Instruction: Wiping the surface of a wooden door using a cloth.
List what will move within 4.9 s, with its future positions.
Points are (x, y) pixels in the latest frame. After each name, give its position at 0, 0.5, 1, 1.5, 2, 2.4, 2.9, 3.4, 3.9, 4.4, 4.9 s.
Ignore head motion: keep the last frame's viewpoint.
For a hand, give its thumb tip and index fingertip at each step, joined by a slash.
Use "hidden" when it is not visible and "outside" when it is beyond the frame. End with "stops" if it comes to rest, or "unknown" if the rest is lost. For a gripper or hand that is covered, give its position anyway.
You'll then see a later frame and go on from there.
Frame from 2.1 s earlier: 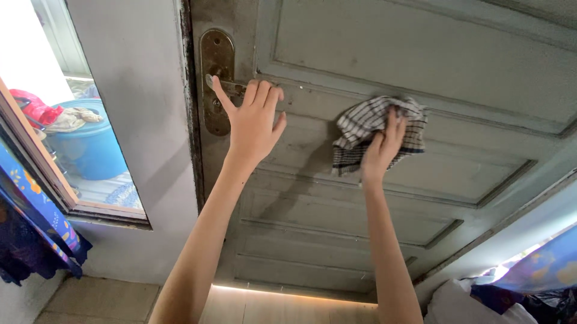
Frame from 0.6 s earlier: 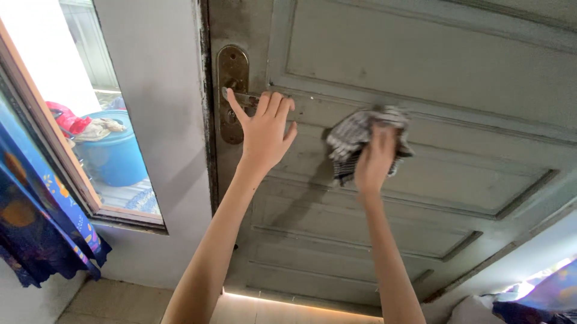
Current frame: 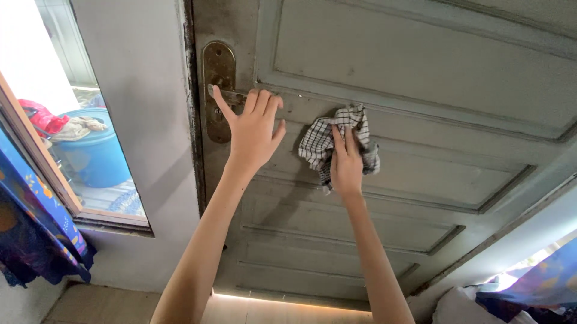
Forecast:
black and white checkered cloth: (340, 145) (359, 145) (390, 150) (375, 144) (384, 147) (384, 147) (379, 145) (366, 141) (354, 143) (391, 146) (375, 143)
right hand: (342, 149)/(339, 127) (355, 146)/(359, 124) (385, 147)/(400, 128) (371, 144)/(381, 123) (380, 146)/(393, 125) (381, 146)/(393, 124) (376, 145)/(386, 123) (363, 145)/(364, 122) (353, 144)/(352, 121) (387, 144)/(403, 127) (369, 143)/(375, 123)

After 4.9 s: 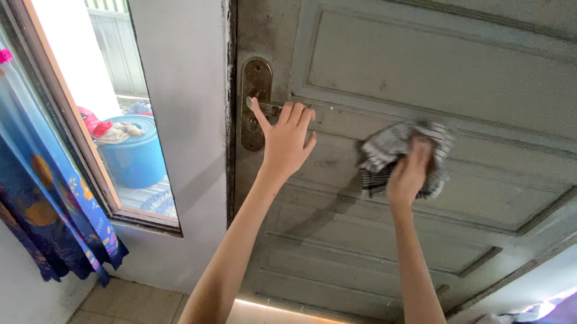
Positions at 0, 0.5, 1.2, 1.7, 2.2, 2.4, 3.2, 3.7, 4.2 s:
black and white checkered cloth: (406, 158) (384, 157) (380, 160) (414, 163) (417, 161) (402, 161) (424, 166) (380, 160) (418, 162)
right hand: (398, 158)/(406, 138) (382, 156)/(382, 134) (377, 160)/(374, 138) (411, 161)/(425, 141) (415, 157)/(424, 138) (401, 158)/(411, 141) (425, 164)/(438, 145) (380, 163)/(380, 142) (414, 162)/(427, 142)

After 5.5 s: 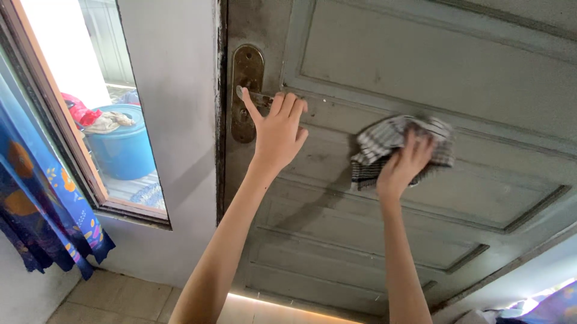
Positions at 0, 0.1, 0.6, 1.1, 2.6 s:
black and white checkered cloth: (401, 151) (406, 151) (392, 151) (359, 150) (381, 155)
right hand: (398, 151)/(405, 128) (404, 150)/(417, 128) (390, 151)/(394, 130) (351, 153)/(342, 133) (372, 152)/(383, 131)

